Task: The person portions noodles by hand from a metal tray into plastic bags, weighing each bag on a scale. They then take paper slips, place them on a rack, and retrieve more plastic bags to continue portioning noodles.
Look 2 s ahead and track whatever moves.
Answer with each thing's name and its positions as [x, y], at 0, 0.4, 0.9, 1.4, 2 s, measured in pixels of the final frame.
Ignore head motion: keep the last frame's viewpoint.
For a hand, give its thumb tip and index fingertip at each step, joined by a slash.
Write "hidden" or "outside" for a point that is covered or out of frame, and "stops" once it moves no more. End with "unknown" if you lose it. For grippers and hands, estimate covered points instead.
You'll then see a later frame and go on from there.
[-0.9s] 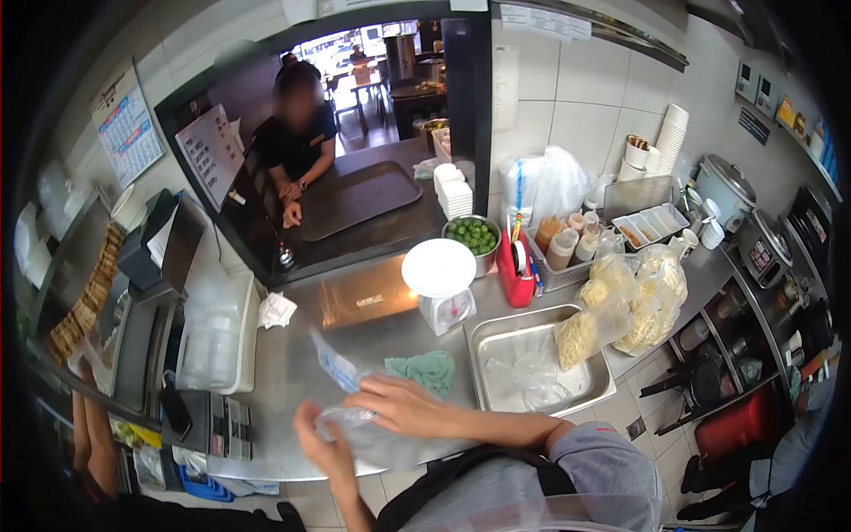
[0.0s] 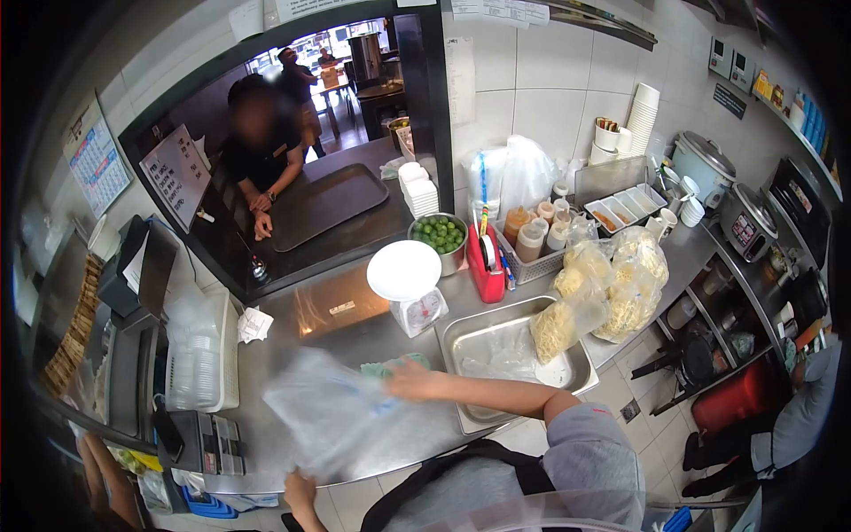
clear plastic bag with blue print: [330, 414] [343, 408] [354, 410] [341, 407] [371, 444]
left hand: [311, 485]/[291, 465] [324, 451]/[323, 447] [315, 439]/[322, 433] [334, 474]/[328, 469] [337, 512]/[342, 500]
right hand: [395, 384]/[367, 384] [356, 382]/[341, 353] [356, 432]/[350, 423] [365, 339]/[361, 345] [389, 378]/[385, 381]

